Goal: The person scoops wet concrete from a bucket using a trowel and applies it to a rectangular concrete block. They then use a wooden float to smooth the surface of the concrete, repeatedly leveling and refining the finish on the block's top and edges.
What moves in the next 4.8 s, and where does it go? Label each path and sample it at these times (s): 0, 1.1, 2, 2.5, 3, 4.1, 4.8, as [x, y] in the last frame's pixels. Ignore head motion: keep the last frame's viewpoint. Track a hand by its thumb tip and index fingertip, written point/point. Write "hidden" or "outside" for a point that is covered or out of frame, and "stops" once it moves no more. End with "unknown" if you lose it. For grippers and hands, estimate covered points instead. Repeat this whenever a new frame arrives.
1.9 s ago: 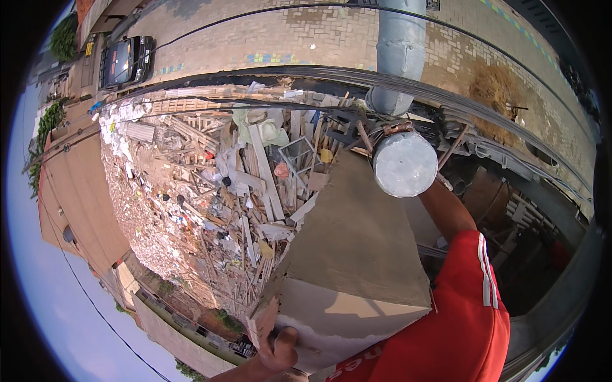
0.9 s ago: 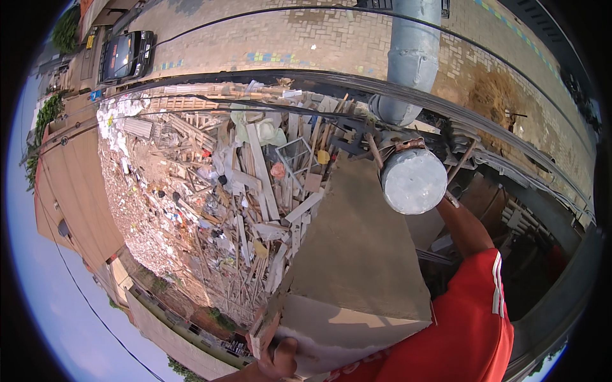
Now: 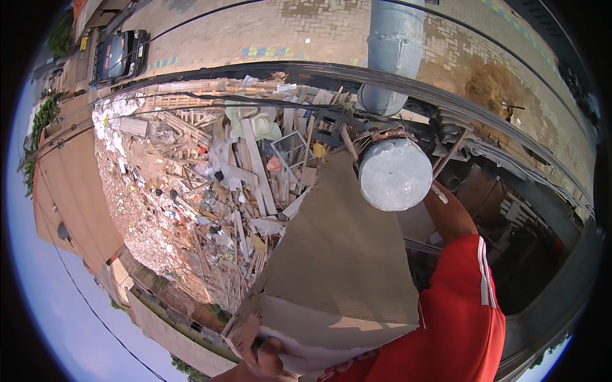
wooden float with block handle: hidden [398, 190] [378, 203] [406, 186] [396, 238] [435, 280] [404, 230]
left hand: [269, 341]/[269, 338] [261, 328]/[264, 321] [262, 330]/[267, 328] [263, 329]/[267, 320] [263, 323]/[268, 316] [259, 322]/[261, 304] [259, 321]/[261, 318]
right hand: [386, 159]/[381, 156] [392, 184]/[381, 178] [387, 194]/[373, 184] [412, 182]/[402, 173] [409, 234]/[392, 219] [456, 267]/[436, 249] [415, 245]/[421, 209]

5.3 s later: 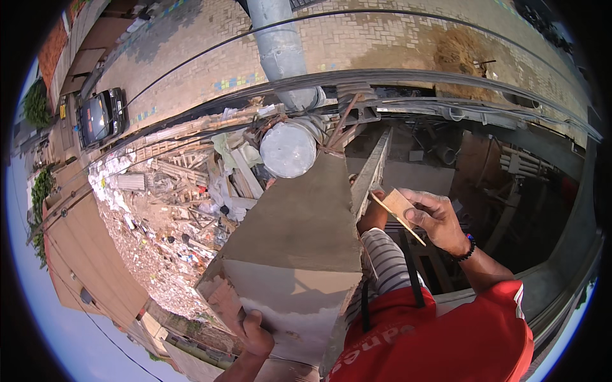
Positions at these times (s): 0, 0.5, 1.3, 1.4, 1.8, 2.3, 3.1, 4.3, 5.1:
wooden float with block handle: [398, 211] [375, 237] [382, 204] [371, 168] [358, 229] [358, 170] [344, 218] [343, 200] [319, 154]
left hand: [254, 315]/[257, 312] [259, 315]/[259, 300] [258, 318]/[260, 303] [258, 317]/[260, 301] [264, 319]/[263, 305] [268, 318]/[265, 300] [270, 317]/[266, 303] [270, 321]/[262, 296] [270, 321]/[263, 299]
right hand: [407, 212]/[398, 194] [391, 232]/[370, 214] [394, 198]/[375, 184] [382, 169]/[369, 160] [374, 221]/[355, 207] [347, 153]/[342, 148] [358, 205]/[340, 195] [353, 189]/[344, 184] [336, 128]/[325, 124]

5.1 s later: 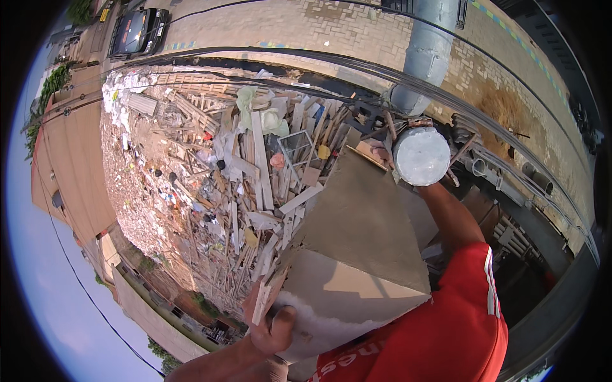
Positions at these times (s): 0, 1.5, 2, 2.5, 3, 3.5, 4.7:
wooden float with block handle: [369, 155] [365, 211] [401, 218] [360, 226] [376, 212] [399, 222] [462, 258]
left hand: [283, 313]/[284, 287] [288, 304]/[286, 272] [288, 305]/[286, 272] [290, 301]/[286, 265] [293, 300]/[290, 263] [292, 298]/[290, 261] [304, 263]/[290, 222]
right hand: [397, 139]/[386, 130] [382, 207]/[369, 188] [423, 212]/[410, 187] [382, 221]/[367, 197] [394, 207]/[384, 185] [424, 211]/[397, 187] [478, 276]/[478, 205]

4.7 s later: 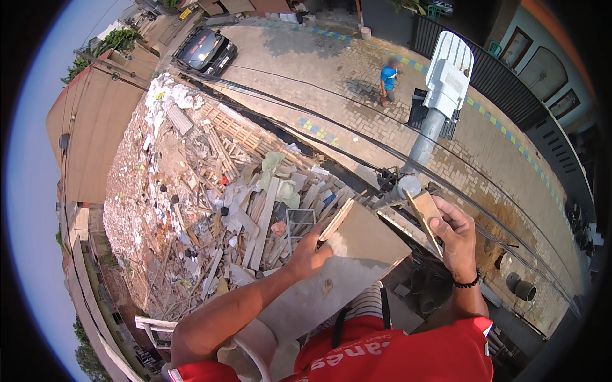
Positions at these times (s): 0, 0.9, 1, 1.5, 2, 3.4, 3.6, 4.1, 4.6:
wooden float with block handle: [426, 220] [280, 300] [255, 319] [256, 340] [257, 351] [216, 346] [297, 224] [452, 200] [429, 221]
left hand: [329, 249]/[328, 221] [177, 305]/[173, 296] [165, 306]/[158, 293] [151, 377]/[130, 364] outside outside outside [285, 298]/[256, 253] [333, 251]/[323, 218]
right hand: [433, 219]/[431, 199] [277, 301]/[267, 271] [253, 324]/[245, 296] [226, 354]/[224, 350] [247, 346]/[247, 344] [196, 344]/[204, 323] [323, 265]/[293, 212] [475, 222]/[456, 185] [445, 231]/[436, 203]

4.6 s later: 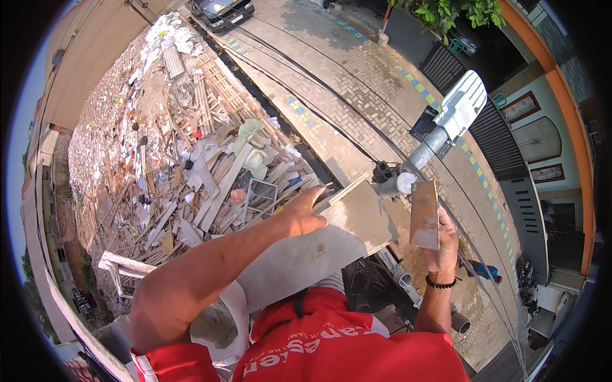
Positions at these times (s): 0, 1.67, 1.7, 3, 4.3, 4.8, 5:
wooden float with block handle: [425, 215] [360, 222] [360, 224] [372, 198] [371, 204] [372, 202] [358, 214]
left hand: [325, 222]/[319, 188] [327, 224]/[331, 202] [326, 224]/[331, 201] [321, 227]/[321, 207] [321, 227]/[325, 205] stops
right hand: [439, 225]/[431, 202] [371, 244]/[367, 217] [375, 243]/[372, 217] [380, 203]/[375, 190] [380, 236]/[379, 205] [381, 231]/[381, 201] [369, 243]/[366, 216]

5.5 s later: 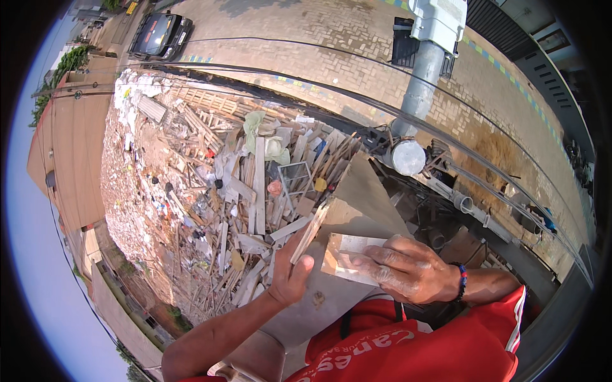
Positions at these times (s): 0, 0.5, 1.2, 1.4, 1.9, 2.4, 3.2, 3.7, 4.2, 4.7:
wooden float with block handle: [354, 258] [375, 213] [360, 234] [366, 240] [357, 239] [354, 232] [365, 209] [401, 223] [410, 207] [373, 225]
left hand: [310, 257]/[311, 228] [314, 259]/[313, 227] [315, 257]/[313, 226] [314, 257]/[314, 225] [310, 257]/[313, 226] [308, 256]/[312, 227] [314, 260]/[311, 229] [325, 255]/[318, 221] [329, 252]/[321, 219] [318, 256]/[315, 224]
right hand: [385, 271]/[362, 254] [386, 218]/[378, 194] [386, 263]/[364, 243] [392, 267]/[370, 248] [384, 268]/[359, 248] [376, 265]/[352, 245] [381, 214]/[370, 191] [422, 233]/[417, 207] [431, 223]/[424, 197] [399, 251]/[382, 229]

